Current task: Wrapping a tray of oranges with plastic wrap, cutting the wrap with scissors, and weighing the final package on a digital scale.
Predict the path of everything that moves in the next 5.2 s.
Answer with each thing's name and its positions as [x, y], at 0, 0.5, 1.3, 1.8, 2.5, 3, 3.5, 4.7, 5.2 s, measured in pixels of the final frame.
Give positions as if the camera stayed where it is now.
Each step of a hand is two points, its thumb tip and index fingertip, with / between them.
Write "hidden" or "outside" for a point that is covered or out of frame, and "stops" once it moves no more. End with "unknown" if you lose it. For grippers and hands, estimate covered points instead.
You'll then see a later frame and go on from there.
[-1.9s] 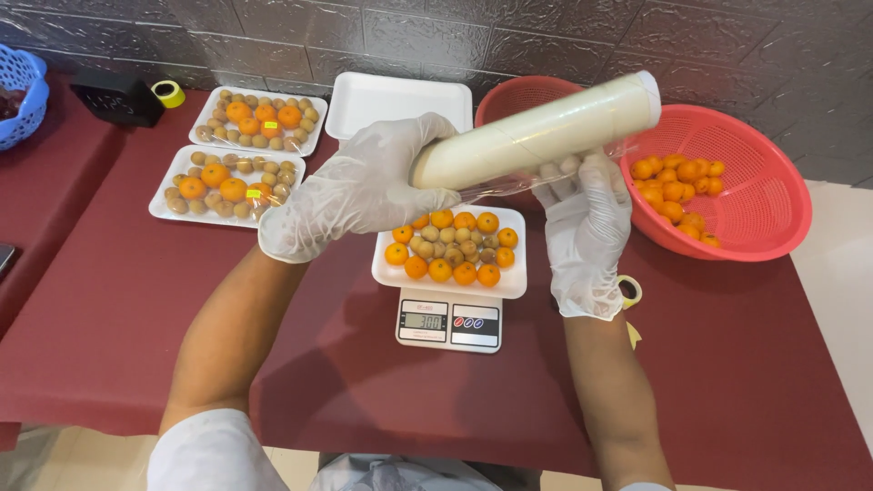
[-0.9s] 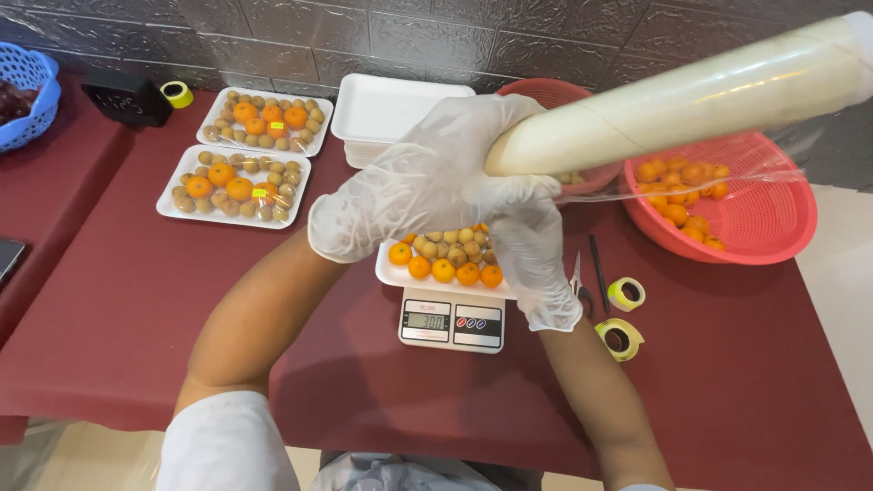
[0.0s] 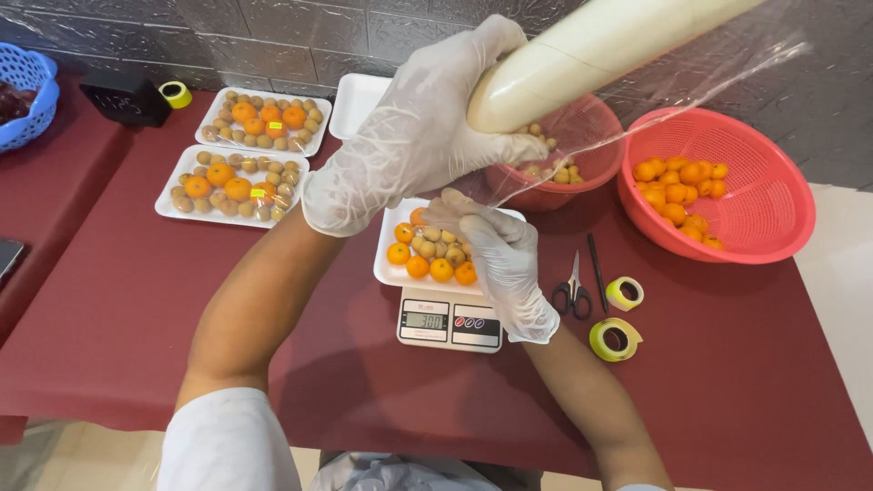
roll of plastic wrap: [621, 34] [689, 114] [620, 79] [507, 100] [427, 130] [412, 194] [421, 243] [407, 238] [396, 238]
left hand: [544, 152]/[517, 70] [567, 215]/[553, 153] [515, 166]/[507, 108] [500, 137]/[493, 130] [456, 158]/[448, 151] [438, 206]/[429, 183] [435, 236]/[439, 226] [424, 212]/[426, 220] [426, 222]/[415, 220]
right hand: [463, 223]/[452, 199] [556, 244]/[536, 143] [553, 200]/[559, 134] [556, 189]/[546, 127] [538, 183]/[509, 143] [538, 202]/[506, 173] [552, 236]/[525, 208] [565, 235]/[551, 204] [570, 234]/[556, 206]

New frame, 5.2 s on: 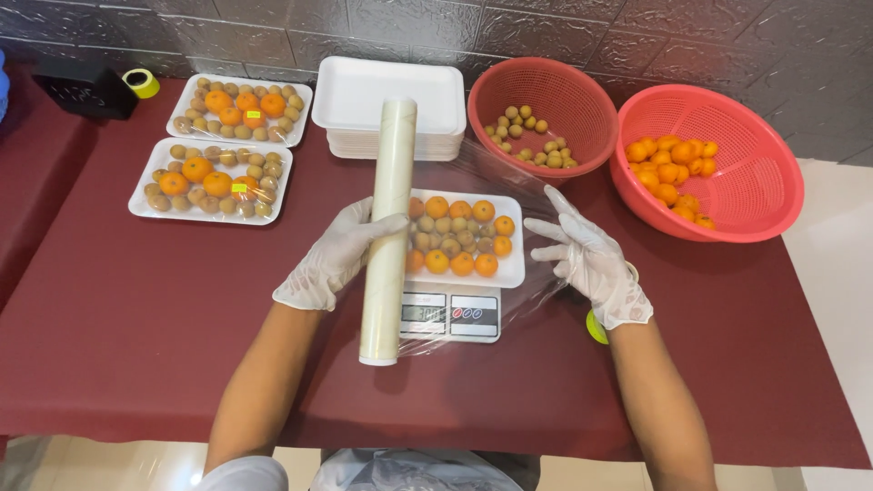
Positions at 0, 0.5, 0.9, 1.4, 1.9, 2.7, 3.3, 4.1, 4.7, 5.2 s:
roll of plastic wrap: [389, 232] [371, 222] [358, 227] [352, 218] [346, 223] [348, 247] stops
left hand: [420, 214]/[407, 212] [400, 206]/[393, 206] [384, 207]/[369, 214] [381, 207]/[371, 211] [376, 208]/[360, 217] [384, 226]/[362, 239] [380, 233]/[360, 245] [382, 234]/[363, 244] [380, 232]/[361, 241] [365, 227]/[357, 242]
right hand: [565, 220]/[550, 192] [560, 217]/[544, 191] [557, 217]/[540, 194] [557, 218]/[542, 198] [555, 219]/[541, 201] [549, 217]/[536, 203] [539, 220]/[536, 211] [573, 215]/[587, 190] [522, 244]/[528, 212] [516, 237]/[526, 206]

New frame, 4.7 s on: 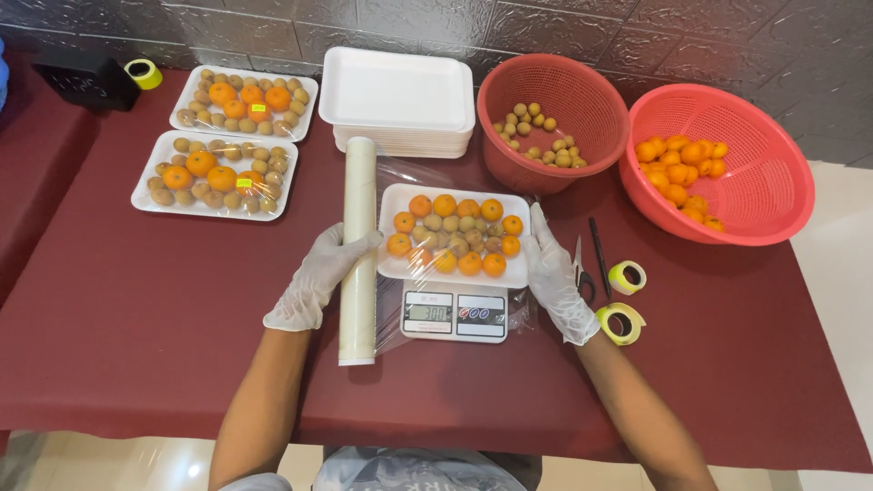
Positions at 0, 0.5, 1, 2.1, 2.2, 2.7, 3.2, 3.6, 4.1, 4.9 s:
roll of plastic wrap: [359, 250] [359, 249] [352, 249] [319, 240] [314, 242] [310, 244] [298, 243] [302, 241] [308, 246] [311, 245]
left hand: [388, 231]/[368, 239] [372, 224]/[363, 239] [374, 231]/[359, 237] [346, 239]/[337, 234] [343, 238]/[333, 235] [328, 230]/[327, 232] [320, 229]/[319, 234] [321, 218]/[317, 232] [334, 224]/[328, 237] [339, 226]/[331, 236]
right hand: [530, 244]/[537, 212] [524, 237]/[534, 205] [524, 238]/[532, 204] [524, 236]/[531, 203] [524, 235]/[529, 201] [524, 236]/[531, 203] [521, 235]/[528, 202] [525, 236]/[531, 204] [520, 235]/[529, 202] [577, 254]/[583, 234]

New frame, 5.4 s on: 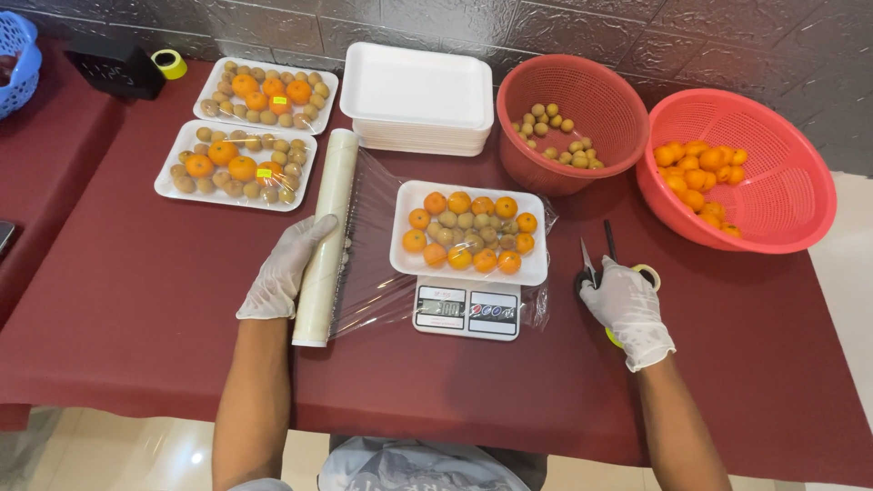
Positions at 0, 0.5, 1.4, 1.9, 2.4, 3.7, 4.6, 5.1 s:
black-handled scissors: [588, 271] [570, 277] [345, 381] [336, 357] [334, 347] [329, 328] [332, 310] [331, 300]
left hand: [358, 218]/[349, 227] [356, 220]/[348, 231] [332, 215]/[337, 232] [332, 215]/[335, 237] [330, 216]/[334, 233] [339, 213]/[336, 224] stops
right hand: [587, 284]/[605, 262] [559, 297]/[560, 267] [332, 387]/[345, 396] [332, 367]/[337, 374] [322, 357]/[334, 364] [311, 341]/[327, 347] [315, 321]/[328, 329] [314, 311]/[329, 319]

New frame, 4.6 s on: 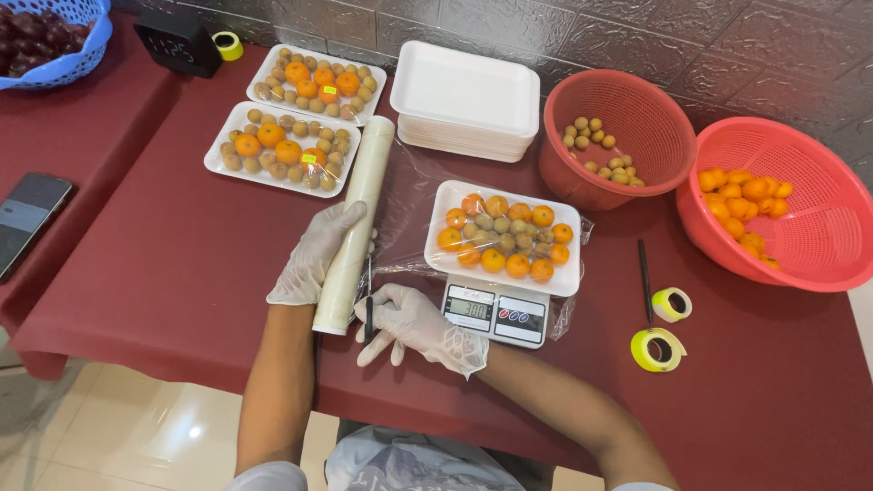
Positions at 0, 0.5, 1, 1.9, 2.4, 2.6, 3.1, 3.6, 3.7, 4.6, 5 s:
roll of plastic wrap: [355, 225] [355, 225] [352, 225] [349, 229] [349, 232] [349, 231] [349, 237] [345, 245] [344, 248] [339, 262] [335, 273]
black-handled scissors: [370, 297] [370, 288] [368, 281] [368, 265] [368, 259] [371, 256] [373, 251] stops
left hand: [384, 204]/[377, 214] [385, 206]/[376, 216] [383, 203]/[374, 214] [377, 210]/[370, 220] [377, 213]/[371, 226] [380, 213]/[371, 225] [384, 219]/[374, 228] [386, 229]/[374, 235] [382, 229]/[372, 235] [375, 242]/[367, 249] [364, 250]/[360, 257]
right hand: [350, 306]/[359, 316] [350, 296]/[361, 307] [348, 290]/[358, 302] [347, 267]/[359, 285] [348, 261]/[358, 277] [351, 255]/[360, 277] [352, 251]/[363, 270] [353, 248]/[363, 268] [352, 252]/[363, 268] [349, 249]/[360, 266] [350, 242]/[361, 264]

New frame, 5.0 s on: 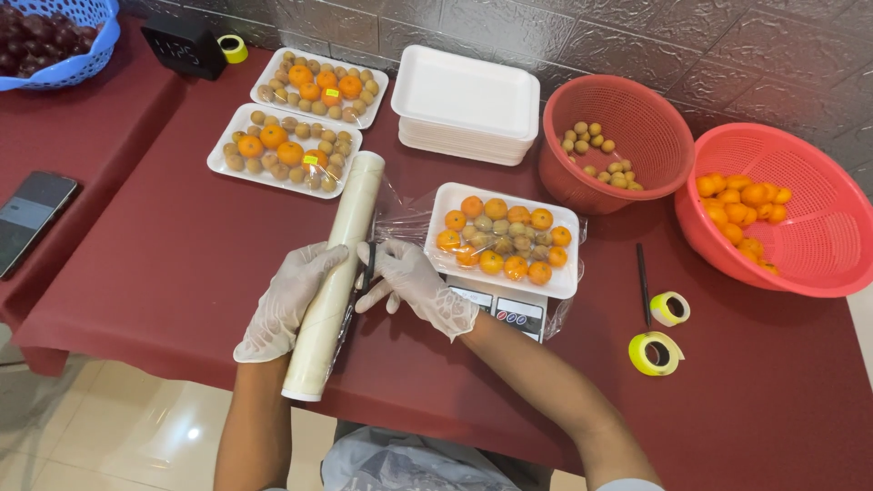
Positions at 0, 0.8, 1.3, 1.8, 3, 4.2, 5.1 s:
roll of plastic wrap: [336, 274] [329, 290] [322, 301] [321, 308] [336, 249] [361, 241] [364, 242]
black-handled scissors: [372, 247] [370, 245] [372, 239] [372, 236] [420, 301] [612, 287] [611, 292]
left hand: [365, 252]/[361, 258] [356, 269]/[353, 273] [341, 278]/[340, 279] [337, 289]/[338, 290] [358, 232]/[342, 229] [382, 234]/[357, 229] [394, 242]/[378, 206]
right hand: [351, 243]/[361, 265] [348, 242]/[361, 260] [348, 234]/[360, 258] [351, 231]/[363, 254] [410, 323]/[412, 304] [608, 298]/[616, 292] [604, 269]/[612, 247]

